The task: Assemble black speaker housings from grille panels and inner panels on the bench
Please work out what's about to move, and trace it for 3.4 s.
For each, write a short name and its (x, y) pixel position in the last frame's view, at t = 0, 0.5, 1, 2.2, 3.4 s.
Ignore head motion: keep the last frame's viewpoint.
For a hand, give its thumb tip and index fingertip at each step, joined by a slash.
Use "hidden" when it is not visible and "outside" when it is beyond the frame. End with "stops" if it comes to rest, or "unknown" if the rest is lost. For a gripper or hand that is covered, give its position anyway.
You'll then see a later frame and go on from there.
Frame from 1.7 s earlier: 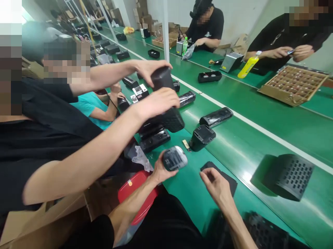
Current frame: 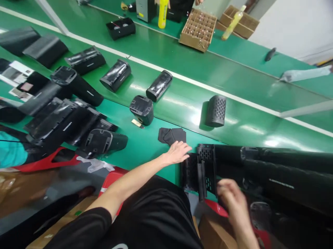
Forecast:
black perforated grille panel: (189, 172) (185, 171) (158, 160) (157, 162) (167, 164)
black inner panel: (201, 178) (191, 177) (182, 177) (158, 161) (167, 163)
left hand: (187, 155)/(190, 150) (189, 157)/(188, 155) (149, 153)/(146, 154) (147, 156)/(145, 149) (153, 155)/(150, 149)

